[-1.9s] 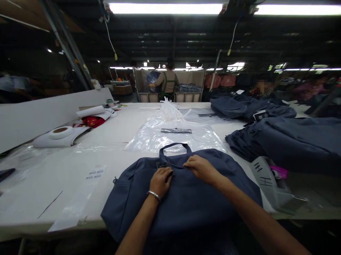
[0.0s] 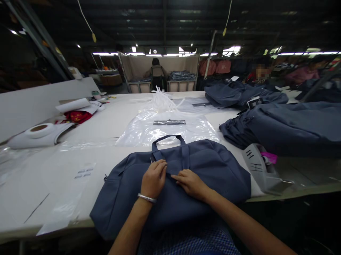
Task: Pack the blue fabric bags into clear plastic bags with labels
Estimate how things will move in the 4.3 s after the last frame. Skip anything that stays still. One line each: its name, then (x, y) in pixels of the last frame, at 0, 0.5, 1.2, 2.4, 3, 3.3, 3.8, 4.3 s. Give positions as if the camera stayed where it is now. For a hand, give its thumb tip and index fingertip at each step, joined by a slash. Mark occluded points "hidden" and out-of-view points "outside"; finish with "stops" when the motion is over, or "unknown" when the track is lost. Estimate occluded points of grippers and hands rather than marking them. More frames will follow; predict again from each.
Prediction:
blue fabric duffel bag: (172, 184) (172, 185) (167, 182) (247, 72) (169, 178) (170, 177) (171, 175) (168, 172)
left hand: (165, 169)/(168, 164) (172, 181)/(173, 169) (172, 180)/(172, 169) (163, 137)/(182, 137) (202, 224)/(203, 228) (167, 195)/(170, 181) (166, 196)/(170, 183) (166, 196)/(169, 180)
right hand: (177, 181)/(171, 176) (204, 210)/(194, 223) (205, 205)/(197, 207) (217, 166)/(201, 143) (170, 206)/(154, 194) (173, 195)/(169, 190) (170, 131)/(171, 131) (172, 177)/(166, 167)

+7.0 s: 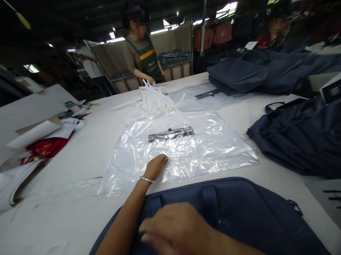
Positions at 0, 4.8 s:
blue fabric duffel bag: (208, 223) (192, 244)
clear plastic bag: (175, 147) (179, 216)
right hand: (143, 242)/(137, 235) (305, 227)/(285, 204)

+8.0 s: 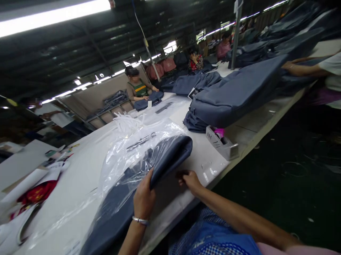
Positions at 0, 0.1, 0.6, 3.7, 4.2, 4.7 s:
blue fabric duffel bag: (136, 191) (139, 188) (138, 187) (137, 181) (133, 189) (133, 189)
clear plastic bag: (139, 184) (139, 183) (139, 182) (150, 191) (145, 198) (143, 206)
left hand: (150, 188)/(152, 169) (154, 193)/(158, 173) (167, 202)/(168, 183) (104, 249)/(80, 254) outside (159, 207)/(151, 188)

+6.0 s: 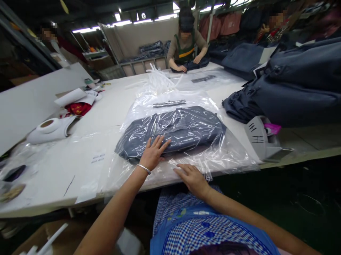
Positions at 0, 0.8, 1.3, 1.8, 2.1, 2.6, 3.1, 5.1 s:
left hand: (163, 155)/(170, 140) (123, 189)/(100, 185) (108, 195)/(98, 190) unknown
right hand: (183, 180)/(175, 174) (174, 155)/(168, 140) (181, 151)/(172, 140) (200, 158)/(195, 142) (236, 157)/(223, 154) (207, 160)/(201, 152) (197, 171)/(190, 165) unknown

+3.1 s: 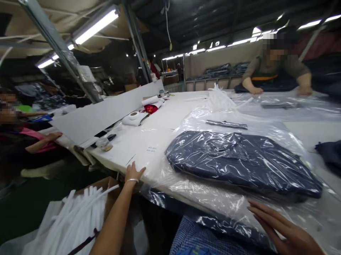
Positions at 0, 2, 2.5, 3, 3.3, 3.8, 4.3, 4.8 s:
clear plastic bag: (229, 177) (229, 177) (229, 177) (229, 177) (229, 177) (211, 173) (211, 175) (229, 181)
white foam tube: hidden hidden hidden (173, 161) outside outside hidden outside
left hand: (143, 167)/(135, 161) (57, 239)/(49, 244) unknown

